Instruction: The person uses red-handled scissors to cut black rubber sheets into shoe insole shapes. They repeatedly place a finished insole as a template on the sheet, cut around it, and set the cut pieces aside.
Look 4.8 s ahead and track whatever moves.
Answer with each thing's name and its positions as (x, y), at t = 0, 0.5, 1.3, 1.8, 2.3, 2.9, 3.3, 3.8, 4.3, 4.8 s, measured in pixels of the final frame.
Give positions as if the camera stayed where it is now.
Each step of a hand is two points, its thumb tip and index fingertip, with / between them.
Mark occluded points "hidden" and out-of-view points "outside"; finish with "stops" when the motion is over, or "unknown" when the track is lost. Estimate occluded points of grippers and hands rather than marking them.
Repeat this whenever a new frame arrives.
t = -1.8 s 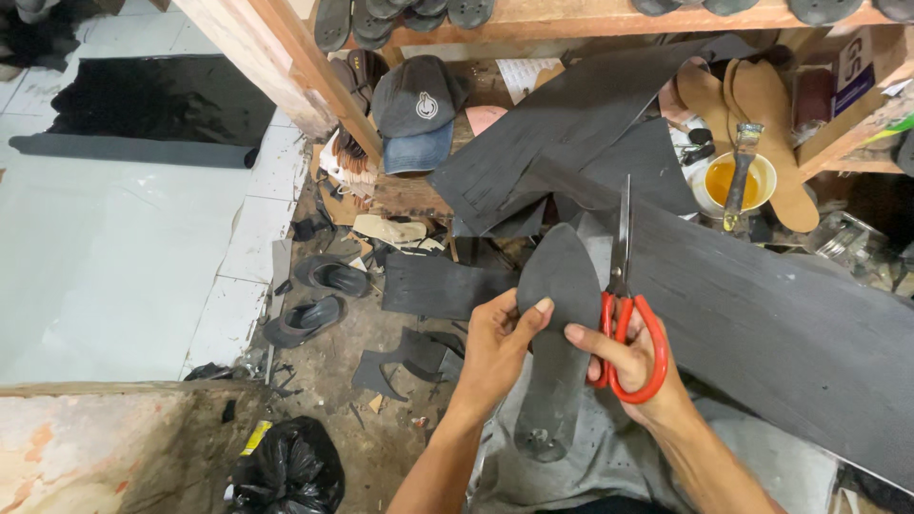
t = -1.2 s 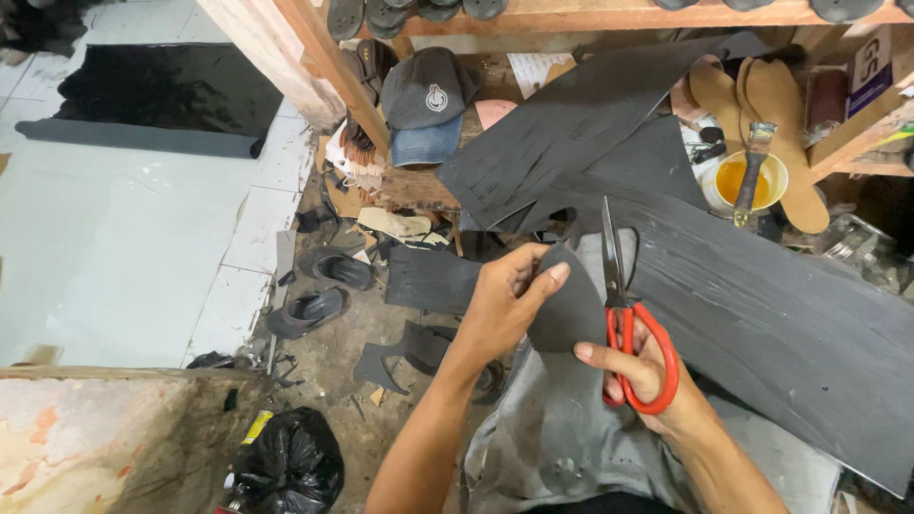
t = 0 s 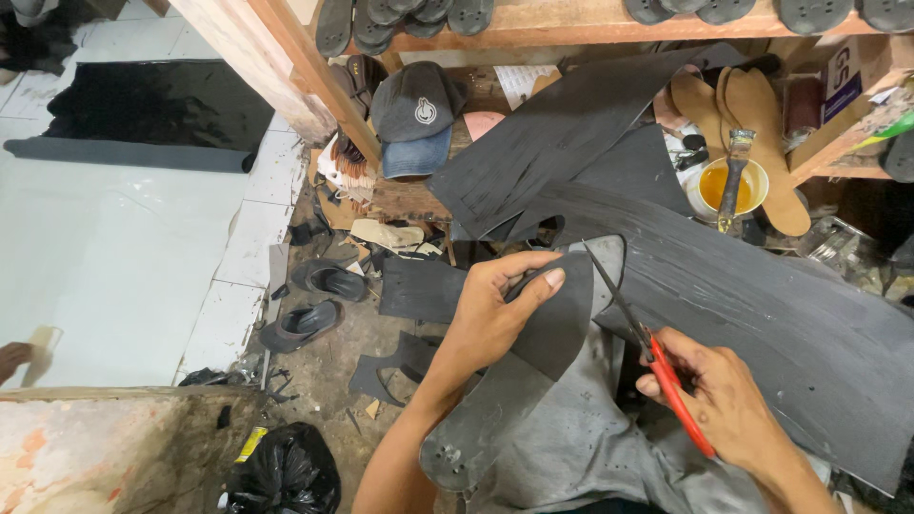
red-handled scissors: (653, 350) (663, 346) (677, 312) (645, 315) (645, 320) (691, 325) (676, 313) (690, 315) (687, 313) (758, 348)
black pointed insole: (514, 368) (516, 361) (607, 192) (599, 164) (594, 180) (455, 239) (419, 365) (437, 385) stops
left hand: (558, 279)/(567, 262) (565, 272)/(576, 258) (556, 268)/(536, 222) (587, 263)/(561, 221) (590, 272)/(563, 232) (471, 302)/(448, 285) (431, 369)/(417, 382) (485, 317)/(487, 302) (649, 314)/(603, 271) (618, 297)/(614, 258)
right hand: (630, 380)/(665, 370) (647, 375)/(658, 368) (679, 318)/(649, 340) (631, 321)/(634, 343) (627, 330)/(651, 349) (692, 334)/(669, 355) (681, 316)/(658, 344) (696, 319)/(674, 348) (693, 314)/(673, 347) (766, 335)/(746, 355)

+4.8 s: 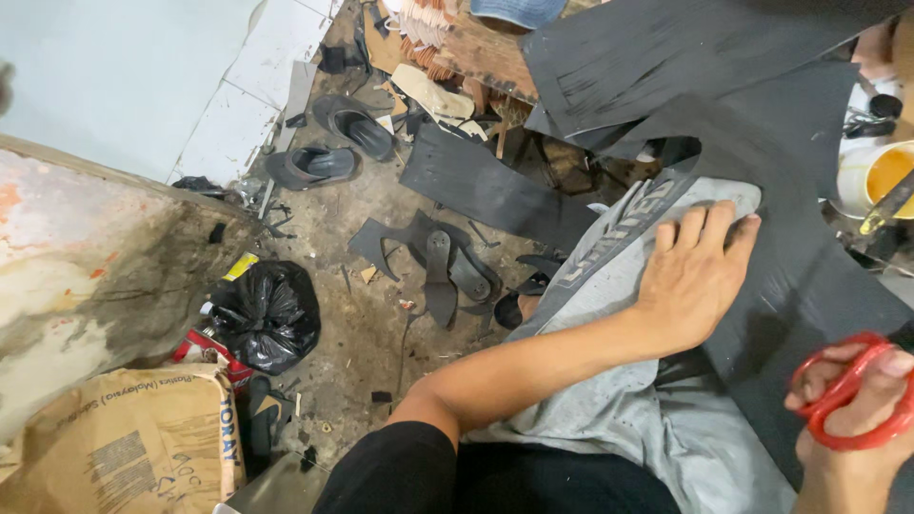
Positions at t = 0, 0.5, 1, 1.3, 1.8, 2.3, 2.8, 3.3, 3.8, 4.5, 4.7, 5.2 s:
red-handled scissors: (865, 374) (910, 306) (780, 112) (760, 82) (784, 89) (813, 89) stops
black pointed insole: hidden hidden hidden outside outside outside outside hidden outside (873, 371) (846, 353) (837, 334)
large black rubber sheet with cut-outs: (800, 286) (758, 304) (741, 285) (725, 278) (749, 271) (796, 267) (787, 309) (821, 307) (825, 343) (907, 275) outside outside
left hand: (730, 265)/(752, 218) (691, 274)/(709, 234) (653, 259)/(647, 235) (649, 264)/(645, 230) (669, 267)/(658, 217) (687, 285)/(675, 212) (666, 300)/(703, 228) (722, 285)/(749, 237) (727, 326)/(805, 272) (776, 279)/(827, 244) (779, 282)/(828, 245) (769, 281)/(790, 233)
right hand: (892, 367)/(833, 372) outside/(843, 331) (774, 116)/(795, 120) (754, 100)/(794, 93) (783, 106)/(808, 118) outside outside outside outside (745, 378)/(817, 382) (728, 369)/(792, 371) (720, 362)/(781, 359)

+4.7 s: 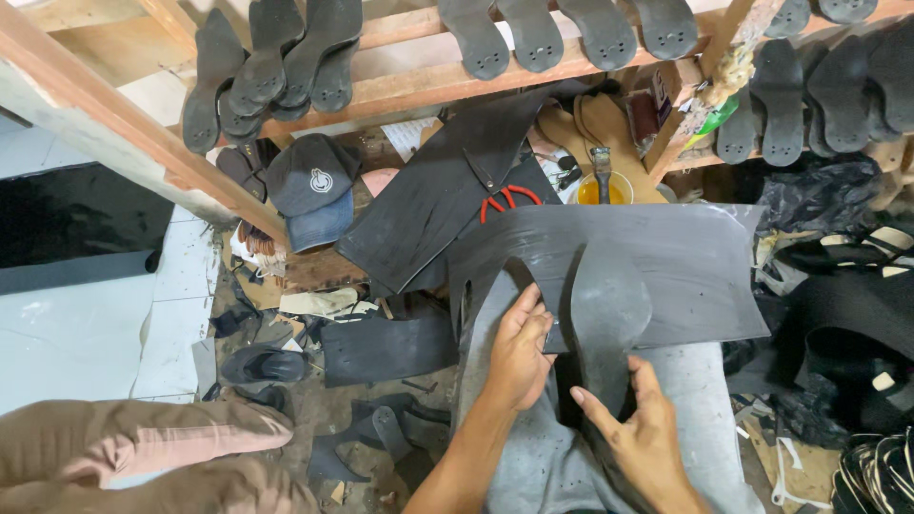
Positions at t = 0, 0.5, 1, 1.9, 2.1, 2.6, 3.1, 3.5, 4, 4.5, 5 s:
red-handled scissors: (497, 191) (497, 191) (497, 191) (497, 191) (497, 191) (497, 191) (497, 191) (497, 191) (500, 202) (504, 169) (692, 386)
black pointed insole: (607, 340) (593, 331) (588, 331) (581, 328) (575, 338) (568, 333) (569, 331) (543, 349) (558, 377) (562, 394) (569, 374)
large black rubber sheet with cut-outs: (607, 264) (614, 263) (613, 256) (611, 258) (611, 265) (610, 262) (600, 260) (587, 268) (594, 298) (595, 332) (607, 258)
left hand: (548, 318)/(560, 277) (551, 318)/(547, 277) (546, 318)/(542, 273) (566, 311)/(554, 270) (562, 317)/(552, 276) (561, 323)/(565, 311) (548, 307)/(547, 306) (534, 310)/(536, 309) (541, 318)/(529, 335) (577, 375)/(562, 355) (538, 315)/(537, 304)
right hand: (577, 394)/(617, 365) (568, 392)/(606, 361) (563, 393)/(600, 363) (562, 393)/(594, 361) (581, 369)/(594, 344) (589, 339)/(591, 323) (584, 344)/(589, 343) (582, 376)/(574, 389) (495, 218)/(507, 200) (525, 176)/(524, 165) (660, 407)/(674, 414)

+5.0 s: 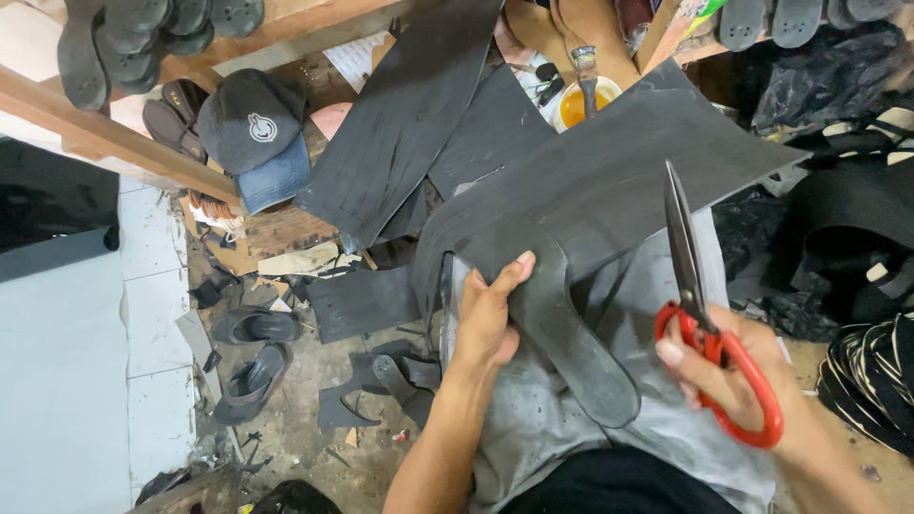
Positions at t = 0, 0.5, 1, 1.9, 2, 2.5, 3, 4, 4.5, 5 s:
red-handled scissors: (700, 321) (635, 424) (643, 391) (641, 371) (641, 369) (607, 335) (606, 333) (570, 291) (568, 249) (575, 242)
black pointed insole: (564, 328) (603, 326) (571, 321) (535, 292) (535, 292) (551, 314) (518, 296) (492, 288) (498, 295) (488, 283)
large black rubber sheet with cut-outs: (600, 186) (613, 157) (610, 163) (578, 178) (572, 175) (597, 197) (593, 210) (581, 208) (609, 219) (600, 213)
left hand: (526, 261)/(523, 247) (534, 259)/(542, 248) (525, 253)/(533, 246) (519, 258)/(511, 235) (520, 260)/(512, 235) (536, 265)/(530, 248) (518, 246)/(515, 221) (497, 223)/(499, 202) (510, 240)/(508, 223) (503, 245)/(509, 221)
right hand: (665, 348)/(680, 352) (608, 392)/(611, 394) (619, 397)/(602, 375) (643, 368)/(635, 401) (642, 366)/(634, 399) (608, 329)/(596, 359) (622, 323)/(596, 370) (605, 261)/(546, 334) (572, 236)/(556, 290) (579, 236)/(573, 288)

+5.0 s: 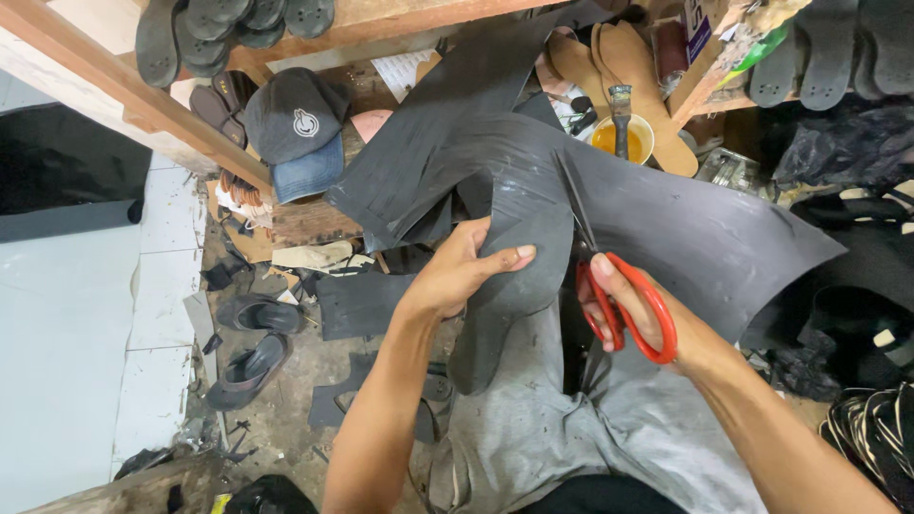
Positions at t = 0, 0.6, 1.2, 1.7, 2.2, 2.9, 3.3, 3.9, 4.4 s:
red-handled scissors: (600, 263) (651, 278) (630, 316) (609, 295) (605, 298) (592, 292) (596, 289) (568, 301) (557, 287)
black pointed insole: (510, 293) (525, 232) (484, 237) (492, 223) (484, 213) (499, 209) (486, 197) (460, 209) (493, 312)
large black rubber sheet with cut-outs: (643, 228) (658, 230) (661, 236) (660, 227) (652, 235) (666, 238) stops
left hand: (530, 257)/(537, 236) (522, 205)/(507, 170) (515, 251)/(516, 232) (525, 245)/(530, 227) (504, 233)/(503, 211) (524, 248)/(520, 217) (509, 244)/(509, 214) (480, 261)/(480, 226) (484, 264)/(488, 232)
right hand: (605, 257)/(591, 308) (630, 267)/(666, 318) (612, 319)/(626, 345) (598, 301)/(620, 341) (595, 310)/(614, 341) (588, 300)/(582, 318) (586, 297)/(596, 326) (555, 301)/(565, 329) (524, 331)/(528, 308)

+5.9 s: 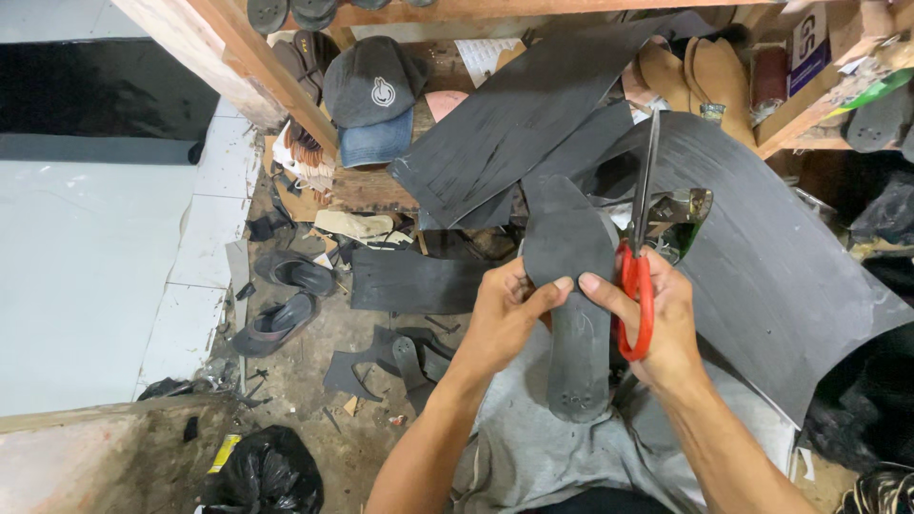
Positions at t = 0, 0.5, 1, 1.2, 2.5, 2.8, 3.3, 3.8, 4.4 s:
red-handled scissors: (637, 257) (629, 235) (647, 183) (631, 164) (850, 269) (838, 287) outside (581, 135) (579, 143)
black pointed insole: (574, 297) (560, 317) (558, 302) (529, 278) (419, 396) stops
large black rubber sheet with cut-outs: (764, 264) (764, 264) (764, 264) (764, 264) (745, 261) (792, 265) (744, 218) (527, 281) (585, 253)
left hand: (566, 282)/(574, 270) (551, 288)/(563, 271) (567, 333)/(563, 308) (524, 323)/(529, 314) (599, 272)/(586, 310) (697, 237)/(681, 234) (576, 262)/(576, 232) (445, 354)/(402, 284) (524, 305)/(496, 246)
right hand: (589, 285)/(617, 280) (582, 262)/(610, 241) (593, 198)/(629, 182) (596, 196)/(621, 180) (785, 275)/(814, 274) (776, 294)/(798, 291) (832, 298)/(846, 302) (586, 155)/(604, 142) (669, 28)/(671, 16)

